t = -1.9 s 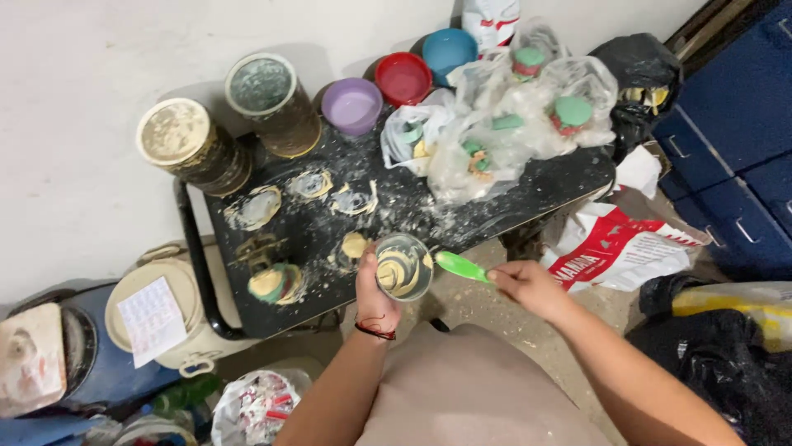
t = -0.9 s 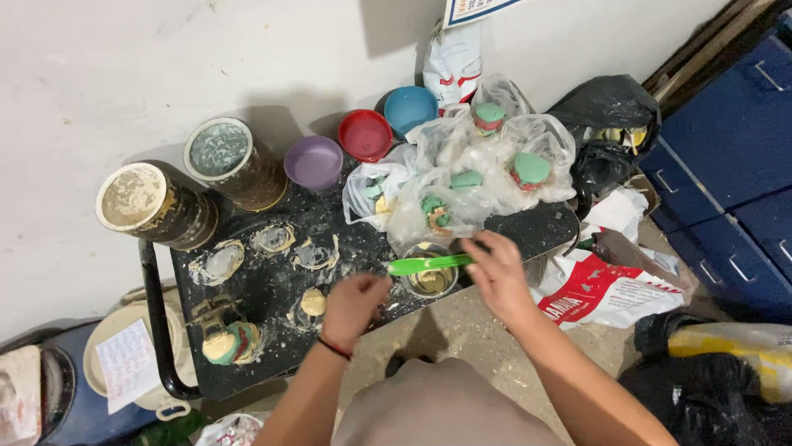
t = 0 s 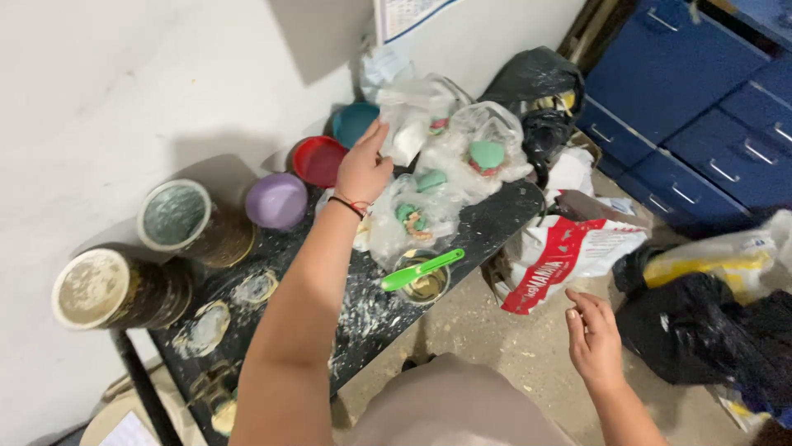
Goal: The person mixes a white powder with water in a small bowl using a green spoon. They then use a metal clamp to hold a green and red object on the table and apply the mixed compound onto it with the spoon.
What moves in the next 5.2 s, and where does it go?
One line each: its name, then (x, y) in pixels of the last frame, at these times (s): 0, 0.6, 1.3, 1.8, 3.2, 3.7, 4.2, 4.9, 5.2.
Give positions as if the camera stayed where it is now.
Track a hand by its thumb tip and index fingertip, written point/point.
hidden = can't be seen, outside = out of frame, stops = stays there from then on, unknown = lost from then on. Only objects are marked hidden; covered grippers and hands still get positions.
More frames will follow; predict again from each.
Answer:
clear plastic bag: (408, 121) (119, 294) (199, 358) hidden hidden hidden hidden (198, 351) (198, 351)
brass articulator clamp: hidden hidden hidden hidden outside outside outside (745, 429) outside
left hand: (384, 160)/(386, 127) (99, 341)/(97, 317) (171, 381)/(169, 390) (341, 333)/(346, 324) (625, 205)/(607, 204) unknown
right hand: (572, 312)/(570, 293) (527, 279)/(523, 261) (533, 292)/(532, 271) (681, 295)/(684, 279) outside outside outside (694, 408)/(622, 365) outside/(551, 432)

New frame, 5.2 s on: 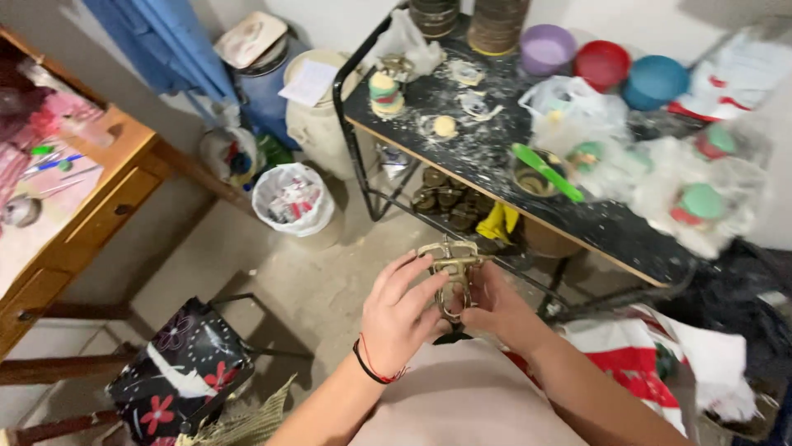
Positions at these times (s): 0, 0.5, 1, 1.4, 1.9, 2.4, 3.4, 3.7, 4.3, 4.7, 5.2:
brass articulator clamp: (454, 275) (468, 143) (452, 80) (461, 87) (459, 95) (459, 104) (459, 90) stops
green and red dental model: (697, 206) (697, 206) (697, 206) (697, 206) (697, 206) (697, 206) (697, 206) (685, 197) (715, 196) (572, 136) (414, 118)
left hand: (428, 297)/(443, 275) (439, 150)/(458, 133) (454, 78)/(453, 83) (466, 78)/(460, 83) (461, 87)/(453, 88) (450, 93)/(463, 86) (431, 153)/(446, 123) (450, 164)/(465, 138) (470, 168)/(488, 138) (541, 150)/(566, 86) (398, 137)/(417, 93)
right hand: (462, 310)/(454, 266) (467, 177)/(468, 194) (456, 100)/(464, 93) (466, 111)/(476, 102) (460, 117)/(476, 107) (461, 124)/(480, 116) (694, 211)/(718, 201) (660, 209)/(708, 187) (687, 195)/(747, 193) (554, 154)/(599, 114) (407, 139)/(440, 98)

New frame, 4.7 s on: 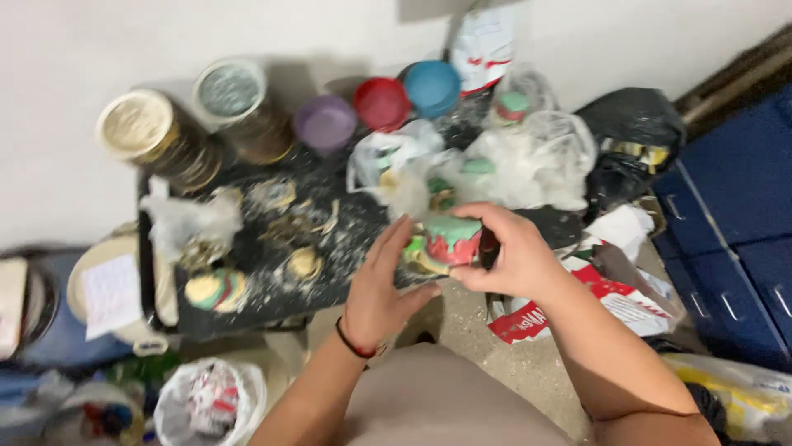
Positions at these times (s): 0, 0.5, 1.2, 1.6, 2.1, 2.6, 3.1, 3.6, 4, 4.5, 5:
green and red dental model: (449, 243) (291, 359) (293, 362) (290, 277) (296, 261) (298, 264) stops
left hand: (438, 283)/(410, 217) (296, 385)/(273, 334) (287, 387)/(283, 341) (291, 299)/(276, 265) (298, 280)/(285, 253) (294, 281)/(286, 261) (281, 284)/(280, 266) stops
right hand: (452, 275)/(455, 210) (311, 396)/(303, 321) (310, 384)/(307, 332) (304, 294)/(295, 259) (309, 275)/(301, 251) (312, 276)/(304, 254) (327, 266)/(304, 258) (328, 267)/(305, 261) (327, 266)/(306, 260) (328, 260)/(286, 240) (321, 264)/(294, 262)

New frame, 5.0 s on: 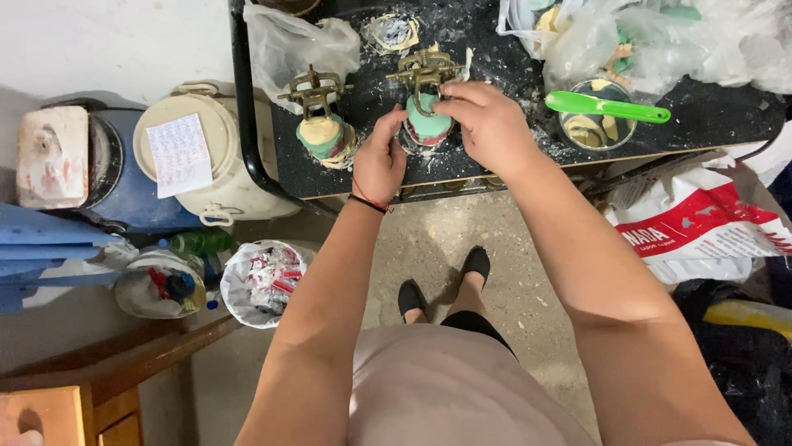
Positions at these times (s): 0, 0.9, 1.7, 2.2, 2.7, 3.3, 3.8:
right hand: (463, 114)/(435, 105) (453, 111)/(461, 96) stops

